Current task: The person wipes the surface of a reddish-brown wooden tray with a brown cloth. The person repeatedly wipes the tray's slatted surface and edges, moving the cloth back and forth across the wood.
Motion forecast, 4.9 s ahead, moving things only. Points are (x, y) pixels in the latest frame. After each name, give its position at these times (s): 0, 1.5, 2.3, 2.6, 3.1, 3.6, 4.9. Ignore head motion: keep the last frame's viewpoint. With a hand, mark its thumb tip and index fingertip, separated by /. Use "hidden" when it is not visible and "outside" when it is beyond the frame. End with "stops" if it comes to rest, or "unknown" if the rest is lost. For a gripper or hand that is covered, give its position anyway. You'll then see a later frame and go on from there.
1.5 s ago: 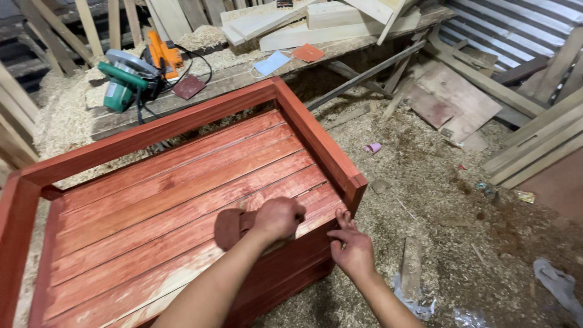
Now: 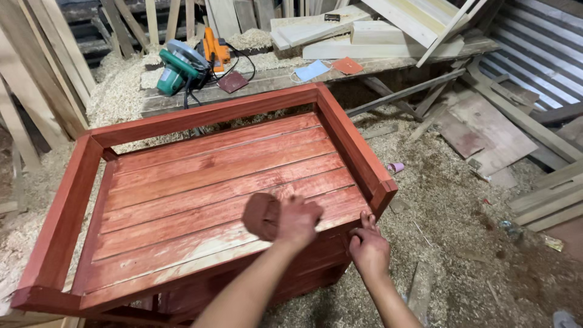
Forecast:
brown cloth: (262, 216) (235, 215) (234, 179) (240, 172) (266, 193) (256, 201) (261, 204)
left hand: (312, 220)/(317, 219) (275, 239)/(279, 237) (207, 133)/(201, 129) (201, 136)/(192, 135) (224, 220)/(217, 207) (222, 222)/(226, 215) (228, 242)/(233, 211)
right hand: (355, 232)/(351, 229) (346, 236)/(355, 211) (246, 191)/(249, 173) (284, 162)/(283, 149) (262, 219)/(263, 207) (290, 219)/(276, 211) (259, 241)/(253, 226)

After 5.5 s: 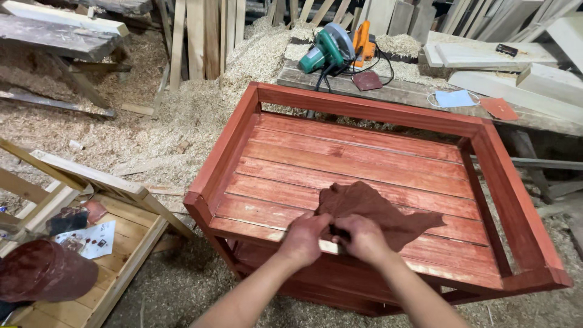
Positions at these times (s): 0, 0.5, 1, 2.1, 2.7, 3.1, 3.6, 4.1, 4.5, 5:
brown cloth: (369, 212) (337, 211) (327, 211) (277, 199) (299, 197) (285, 199) (325, 199) (360, 213) (301, 204) (294, 210)
left hand: (317, 236)/(328, 226) (259, 205)/(265, 186) (208, 176)/(207, 159) (200, 169)/(202, 163) (198, 169)/(204, 166) (199, 169)/(205, 168) (200, 170)/(204, 167) (198, 170)/(204, 168) (235, 179)/(226, 163) (312, 227)/(318, 201)
right hand: (333, 238)/(333, 226) (303, 231)/(303, 226) (277, 227)/(282, 222) (229, 216)/(223, 208) (291, 229)/(293, 225) (239, 215)/(235, 208) (322, 220)/(322, 215) (311, 223)/(314, 218) (266, 193)/(265, 189) (414, 242)/(432, 225)

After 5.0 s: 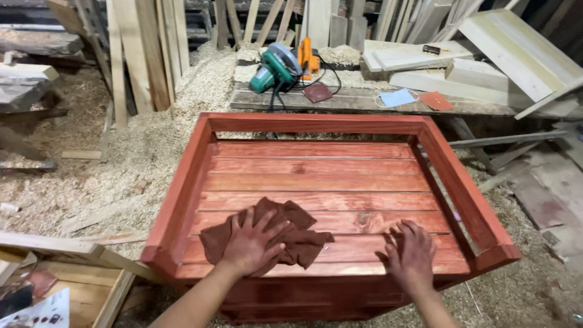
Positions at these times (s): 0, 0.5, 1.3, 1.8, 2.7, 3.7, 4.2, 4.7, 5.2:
brown cloth: (266, 235) (388, 222) (208, 215) (390, 204) (211, 192) (325, 165) (214, 166) (336, 167) (360, 161)
left hand: (286, 249)/(289, 221) (404, 238)/(406, 213) (242, 188)/(230, 183) (444, 224)/(443, 207) (243, 168)/(229, 157) (347, 162)/(339, 152) (235, 147)/(227, 140) (364, 153)/(359, 147) (386, 156)/(379, 150)
right hand: (386, 243)/(399, 223) (399, 245)/(413, 228) (371, 241)/(385, 221) (398, 240)/(414, 225) (394, 198)/(406, 179) (387, 190)/(395, 175) (371, 191)/(377, 178) (398, 196)/(403, 182) (416, 205)/(420, 189)

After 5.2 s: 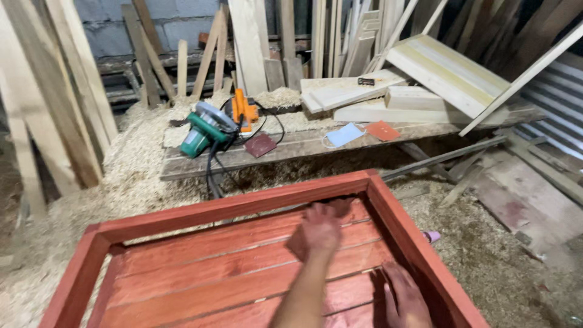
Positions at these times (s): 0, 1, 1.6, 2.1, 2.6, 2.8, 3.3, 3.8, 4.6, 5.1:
brown cloth: (312, 230) (338, 237) (226, 261) (157, 327) (367, 293) (349, 293) outside outside outside outside
left hand: (339, 218)/(331, 211) (371, 220)/(361, 206) (249, 247)/(245, 234) (146, 297)/(152, 280) (403, 275)/(396, 249) (373, 284)/(367, 263) outside outside outside outside
right hand: (384, 280)/(384, 258) (382, 295)/(383, 273) (368, 294)/(367, 274) (372, 306)/(370, 285) (424, 318)/(421, 295) (425, 318)/(421, 297) outside outside outside outside

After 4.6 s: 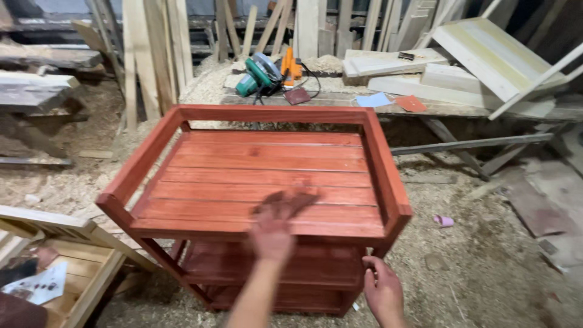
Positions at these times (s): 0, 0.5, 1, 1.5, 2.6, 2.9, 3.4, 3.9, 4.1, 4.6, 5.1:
brown cloth: (282, 206) (158, 208) (282, 222) (340, 228) (338, 231) (342, 245) (357, 219) (218, 207) (156, 200) (344, 222) (251, 184)
left hand: (285, 221)/(280, 203) (166, 220)/(159, 205) (295, 236)/(298, 221) (365, 250)/(379, 231) (370, 246)/(378, 223) (375, 260)/(379, 254) (389, 237)/(382, 212) (222, 212)/(218, 206) (159, 211)/(152, 208) (372, 214)/(373, 193) (252, 198)/(253, 177)
right hand: (368, 268)/(367, 255) (337, 264)/(347, 249) (340, 270)/(358, 236) (341, 282)/(345, 255) (347, 277)/(352, 250) (342, 266)/(350, 253) (357, 267)/(360, 250) (355, 262)/(363, 236) (358, 268)/(367, 244) (370, 268)/(383, 238) (363, 260)/(386, 236)

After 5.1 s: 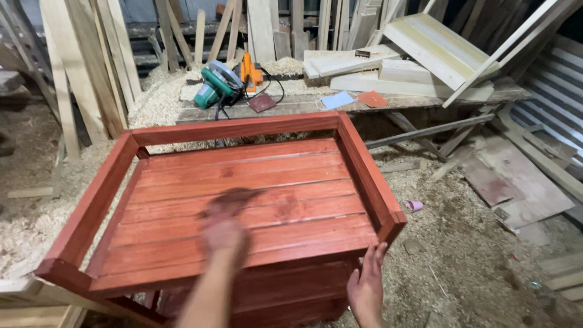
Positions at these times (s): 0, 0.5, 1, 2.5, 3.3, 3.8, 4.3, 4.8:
brown cloth: (228, 208) (174, 225) (331, 199) (324, 189) (147, 183) (281, 175) (283, 170) (149, 184)
left hand: (230, 223)/(228, 199) (190, 206)/(168, 192) (357, 196)/(360, 187) (341, 166)/(334, 147) (153, 182)/(145, 171) (301, 149)/(285, 137) (303, 170)/(307, 152) (162, 152)/(145, 155)
right hand: (356, 269)/(375, 240) (356, 275)/(386, 242) (349, 265)/(380, 233) (355, 190)/(354, 176) (295, 191)/(296, 176) (324, 184)/(327, 170) (321, 177)/(322, 164) (284, 187)/(283, 175)

